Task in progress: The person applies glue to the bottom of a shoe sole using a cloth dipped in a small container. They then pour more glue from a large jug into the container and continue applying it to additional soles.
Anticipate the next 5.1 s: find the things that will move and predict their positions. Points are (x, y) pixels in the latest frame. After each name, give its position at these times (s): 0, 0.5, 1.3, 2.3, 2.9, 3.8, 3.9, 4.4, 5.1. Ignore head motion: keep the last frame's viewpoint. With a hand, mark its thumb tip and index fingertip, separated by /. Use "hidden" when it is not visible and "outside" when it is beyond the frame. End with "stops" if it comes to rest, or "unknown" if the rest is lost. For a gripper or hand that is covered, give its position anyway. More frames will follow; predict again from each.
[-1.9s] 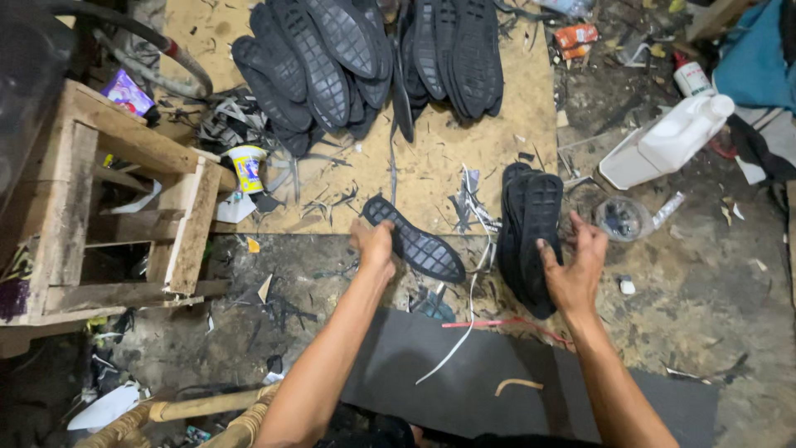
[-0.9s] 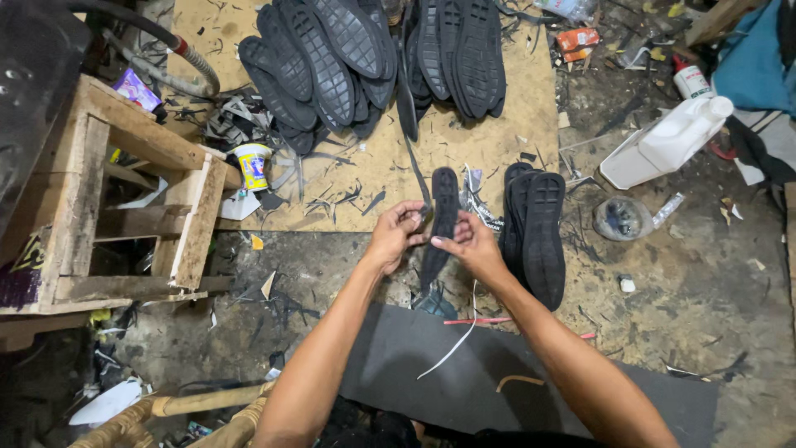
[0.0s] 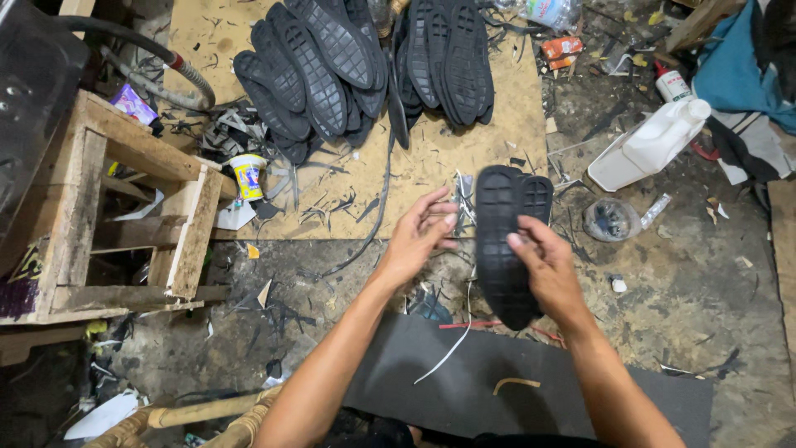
black rubber shoe sole: (505, 246) (533, 248) (533, 246) (533, 246) (533, 246) hidden hidden hidden hidden
bunch of black shoe soles: (463, 65) (463, 65) (443, 50) (400, 227) (412, 243) (427, 242) (431, 248) (431, 248) (431, 238)
black rubber shoe sole: hidden hidden hidden (421, 258) (458, 266) (540, 242) (540, 242) hidden hidden
black rubber shoe sole: hidden hidden hidden hidden hidden (471, 263) (495, 250) (536, 241) (539, 243)
black rubber shoe sole: hidden hidden hidden hidden hidden hidden hidden (456, 269) (445, 250)
left hand: (449, 222)/(448, 191) (425, 170)/(424, 153) (442, 67)/(435, 71) (381, 216)/(435, 207) (416, 230)/(451, 227) (439, 237)/(453, 225) (437, 236)/(457, 225) (385, 209)/(448, 208) (407, 211)/(460, 209)
right hand: (510, 239)/(508, 223) (535, 254)/(554, 222) (533, 225)/(541, 206) (416, 255)/(440, 187) (443, 274)/(470, 225) (456, 280)/(490, 226) (476, 273)/(514, 220) (506, 259)/(547, 218) (519, 258)/(573, 216)

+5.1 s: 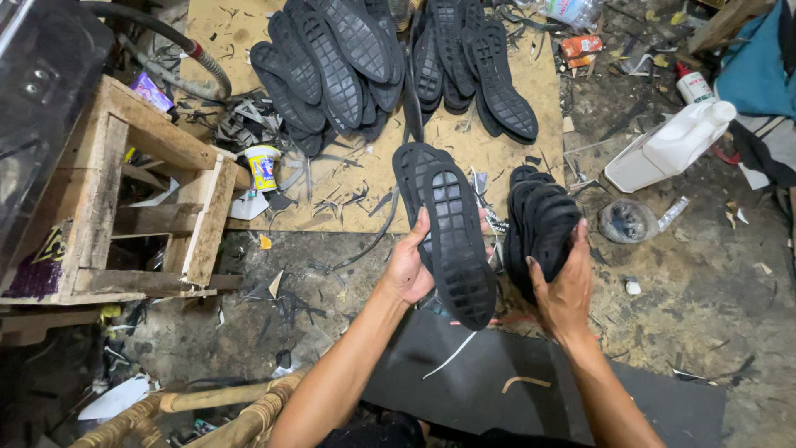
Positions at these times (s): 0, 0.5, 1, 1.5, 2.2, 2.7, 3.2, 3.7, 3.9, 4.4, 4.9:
bunch of black shoe soles: (445, 234) (448, 233) (431, 228) (419, 226) (373, 205) (393, 201) (371, 203) (381, 208) (391, 208) (379, 205) (403, 211)
black rubber shoe sole: (552, 243) (556, 260) stops
black rubber shoe sole: (459, 246) (466, 248) (441, 235) (431, 234) (450, 235) (448, 225) (448, 225) hidden hidden hidden hidden
black rubber shoe sole: hidden hidden hidden hidden (385, 208) (415, 206) (500, 215) (464, 247) (463, 257) hidden hidden
black rubber shoe sole: hidden hidden hidden hidden hidden hidden (374, 203) (386, 204) (397, 202) (460, 245) (454, 229)
left hand: (421, 207)/(474, 206) (438, 218)/(475, 215) (401, 202)/(450, 196) (387, 199)/(432, 190) (354, 197)/(388, 193) (388, 201)/(407, 189) (322, 193)/(402, 187) (339, 191)/(396, 180) (357, 189)/(406, 184) (356, 190)/(389, 177) (371, 188)/(418, 180)
right hand: (531, 257)/(588, 216) (480, 276)/(517, 227) (442, 302)/(494, 227) (435, 295)/(488, 221) (447, 272)/(470, 227) (424, 282)/(440, 244) (533, 203)/(528, 192) (466, 213)/(462, 200) (444, 235)/(440, 214) (481, 275)/(486, 257) (453, 261)/(442, 251)

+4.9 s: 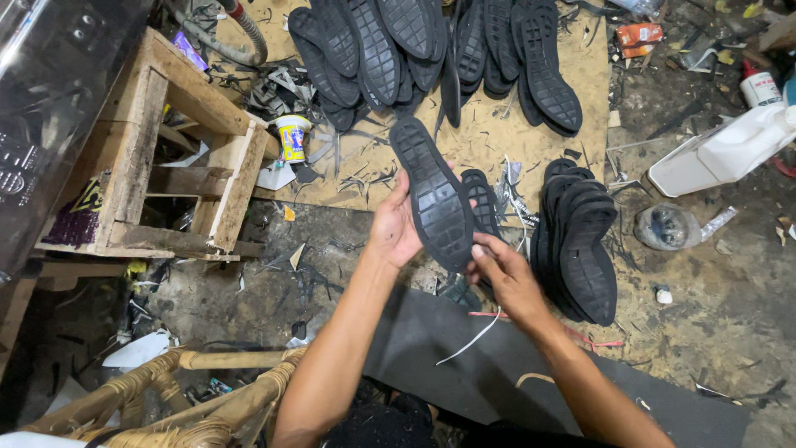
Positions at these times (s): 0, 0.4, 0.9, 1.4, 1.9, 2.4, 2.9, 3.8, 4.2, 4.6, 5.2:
bunch of black shoe soles: (433, 194) (479, 219) (477, 224) (476, 219) (476, 219) (476, 219) (476, 219) (476, 219) (476, 219) (476, 219) hidden
bunch of black shoe soles: (546, 75) (546, 75) (546, 75) (545, 62) (536, 75) (531, 83) (550, 100) (432, 231) (423, 225) (404, 206) (403, 206)
black rubber shoe sole: hidden hidden hidden hidden hidden hidden hidden (438, 236) (430, 231) (444, 225) (475, 231)
left hand: (401, 168)/(450, 164) (456, 206)/(453, 184) (466, 235)/(452, 203) (486, 102)/(487, 77) (510, 80)/(480, 62) (509, 122)/(510, 97) (445, 183)/(461, 160) (408, 188)/(445, 188) (394, 183)/(430, 184) (385, 184)/(402, 171) (373, 182)/(406, 174)
right hand: (476, 250)/(466, 239) (503, 258)/(501, 253) (486, 276)/(492, 252) (546, 108)/(550, 93) (509, 55)/(534, 67) (506, 61)/(550, 65) (546, 79)/(534, 75) (469, 212)/(465, 185) (456, 233)/(454, 207) (465, 241)/(461, 213) (483, 220)/(474, 206)

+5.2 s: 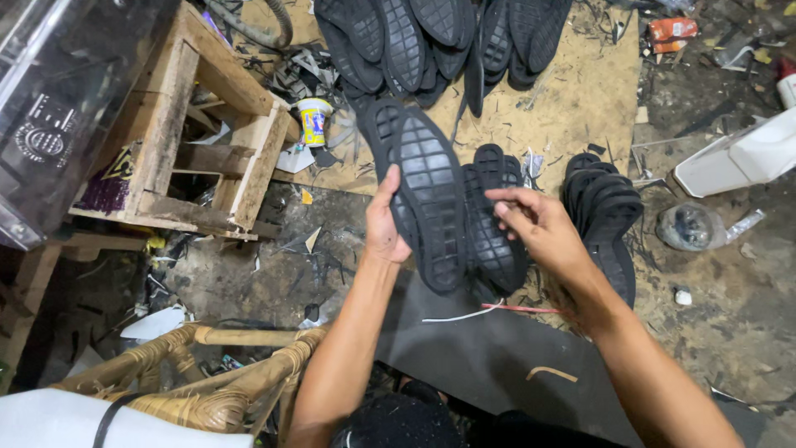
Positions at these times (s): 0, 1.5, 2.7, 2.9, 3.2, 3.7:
bunch of black shoe soles: (423, 193) (435, 192) (430, 198) (432, 198) (401, 175) (443, 182)
black rubber shoe sole: hidden (449, 223) (459, 223) (459, 223) (495, 227) (498, 240)
left hand: (392, 168)/(426, 162) (416, 173)/(442, 147) (408, 165)/(429, 159) (404, 162)/(431, 156) (374, 162)/(413, 147) (421, 174)/(447, 154)
right hand: (500, 212)/(492, 198) (466, 233)/(471, 202) (475, 201)/(461, 185) (481, 202)/(467, 184) (514, 211)/(507, 189) (479, 208)/(471, 186)

